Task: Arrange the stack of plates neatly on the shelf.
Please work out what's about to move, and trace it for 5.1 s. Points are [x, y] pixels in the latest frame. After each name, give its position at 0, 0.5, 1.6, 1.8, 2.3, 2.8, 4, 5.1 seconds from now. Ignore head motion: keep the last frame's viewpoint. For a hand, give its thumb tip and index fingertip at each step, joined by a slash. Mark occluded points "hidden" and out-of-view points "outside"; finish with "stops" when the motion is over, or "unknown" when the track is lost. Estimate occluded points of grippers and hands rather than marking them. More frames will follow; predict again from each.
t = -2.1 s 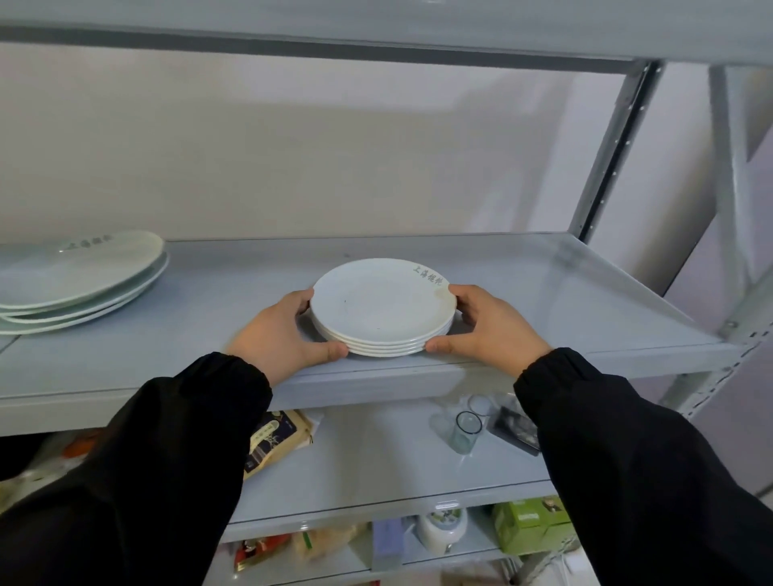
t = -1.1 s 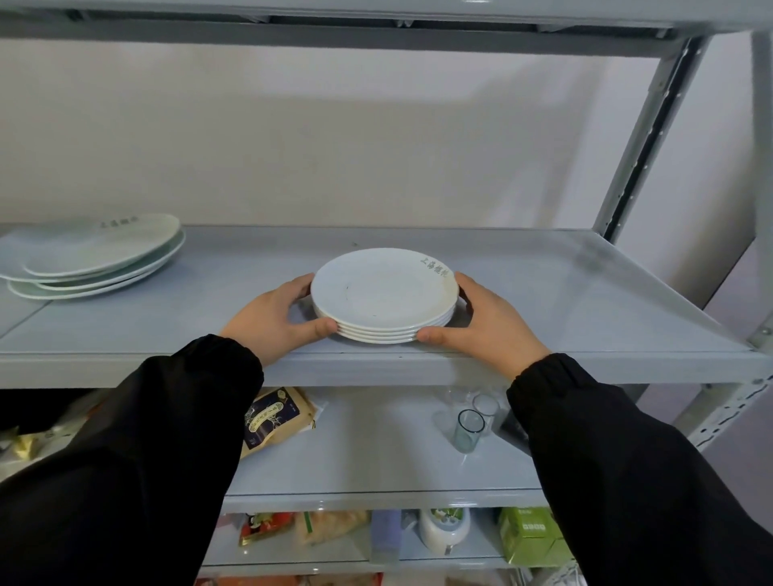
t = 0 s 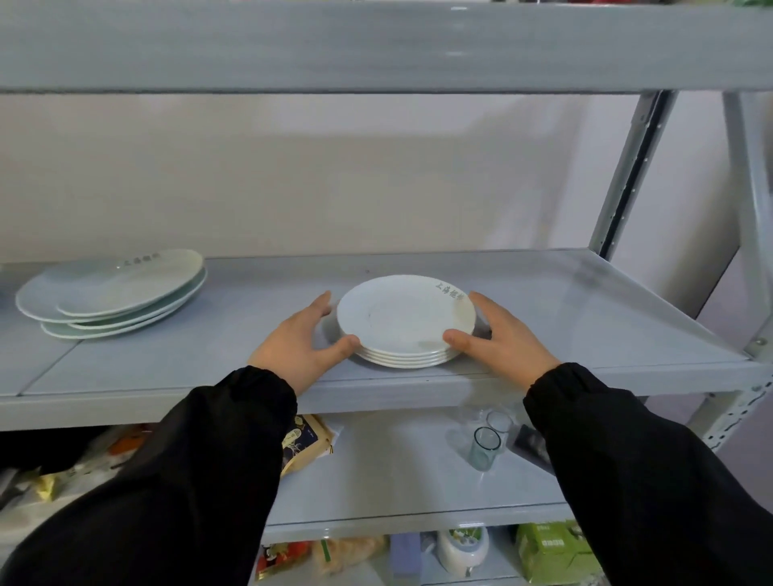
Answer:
stack of small white plates: [406, 319] [431, 319] stops
stack of small white plates: [116, 292] [116, 292] [143, 294] [146, 297] [142, 302] [150, 303] [256, 321] [266, 319]
left hand: [358, 338]/[334, 292] [173, 277]/[163, 226] [35, 293]/[42, 277] [47, 304]/[59, 282] [63, 342]/[71, 291] [59, 339]/[74, 290] [178, 363]/[182, 303] [181, 357]/[185, 301]
right hand: [445, 333]/[451, 309] [270, 305]/[314, 236] [123, 301]/[183, 263] [122, 308]/[182, 271] [126, 322]/[155, 278] [131, 327]/[167, 283] [231, 359]/[276, 305] [240, 360]/[284, 306]

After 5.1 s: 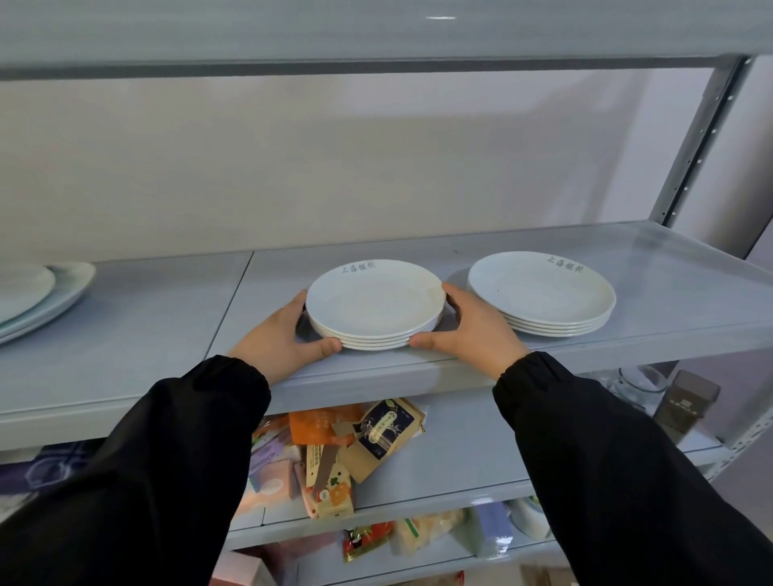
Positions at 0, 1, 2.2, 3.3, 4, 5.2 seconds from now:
stack of large white lettered plates: [29, 298] [29, 298] [29, 298] [3, 315] [68, 316] [198, 321]
left hand: [343, 340]/[326, 286] [252, 323]/[205, 277] outside outside outside [91, 365]/[113, 306]
right hand: [408, 338]/[425, 286] [365, 310]/[394, 243] outside outside/[31, 285] [59, 342]/[95, 294] [204, 361]/[245, 300]

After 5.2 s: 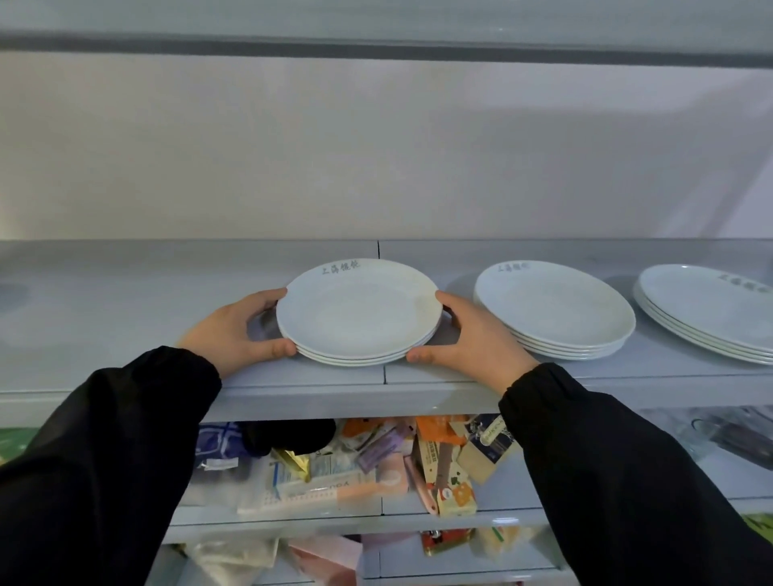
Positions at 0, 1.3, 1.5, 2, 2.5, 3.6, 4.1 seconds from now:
stack of large white lettered plates: [359, 311] [356, 313] [356, 312] [339, 306] stops
stack of large white plates: outside outside outside outside outside [2, 290] [1, 294]
left hand: [297, 349]/[288, 289] [303, 348]/[298, 291] [305, 348]/[297, 290] [212, 285]/[192, 231] outside outside outside
right hand: [404, 355]/[421, 294] [404, 349]/[416, 292] [402, 337]/[412, 295] [299, 287]/[351, 229] [12, 286]/[96, 219] outside outside

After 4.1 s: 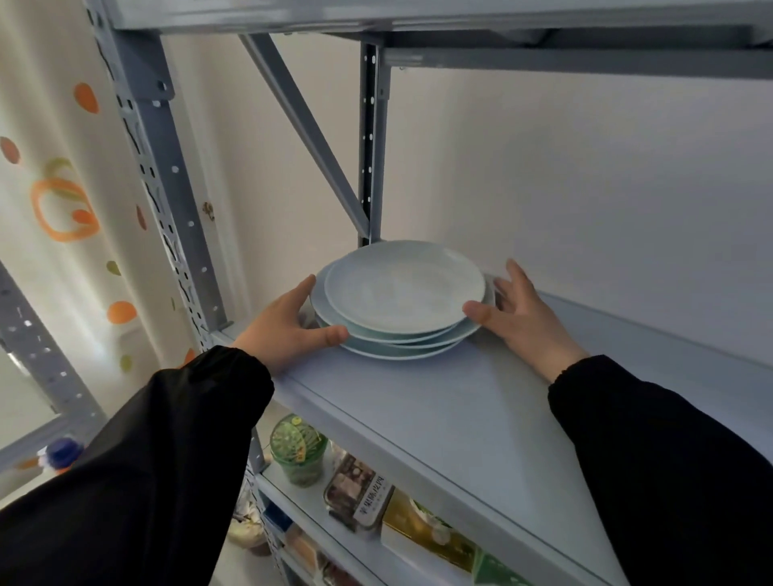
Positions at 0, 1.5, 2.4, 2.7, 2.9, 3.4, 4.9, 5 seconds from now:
stack of large white plates: [402, 297] [392, 306] [598, 380] [722, 448] outside outside outside outside
left hand: [349, 329]/[314, 271] [351, 341]/[332, 280] [592, 448]/[558, 348] [740, 547]/[671, 398] outside/[733, 427] outside/[748, 460] outside outside
right hand: [461, 308]/[488, 264] [443, 343]/[449, 290] [748, 498]/[748, 402] outside outside outside outside unknown

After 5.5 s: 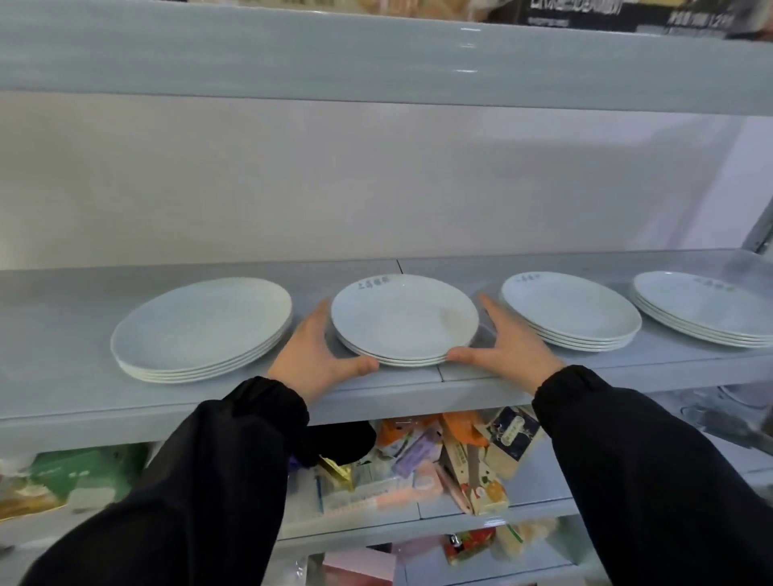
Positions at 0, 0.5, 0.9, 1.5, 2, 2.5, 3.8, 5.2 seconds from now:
stack of small white plates: [708, 307] [708, 307] [708, 307] [708, 307] [708, 307] [708, 307] [708, 307] [663, 305]
left hand: [380, 364]/[344, 300] [374, 364]/[347, 312] [378, 359]/[357, 309] [381, 354]/[350, 307] [545, 329]/[505, 278] [576, 344]/[524, 296] [642, 323]/[598, 273] [713, 331]/[657, 294]
right hand: [445, 353]/[477, 294] [453, 357]/[457, 305] [453, 357]/[459, 306] [458, 352]/[475, 292] [610, 326]/[624, 265] [634, 341]/[617, 293] [722, 326]/[711, 267] outside/[755, 284]

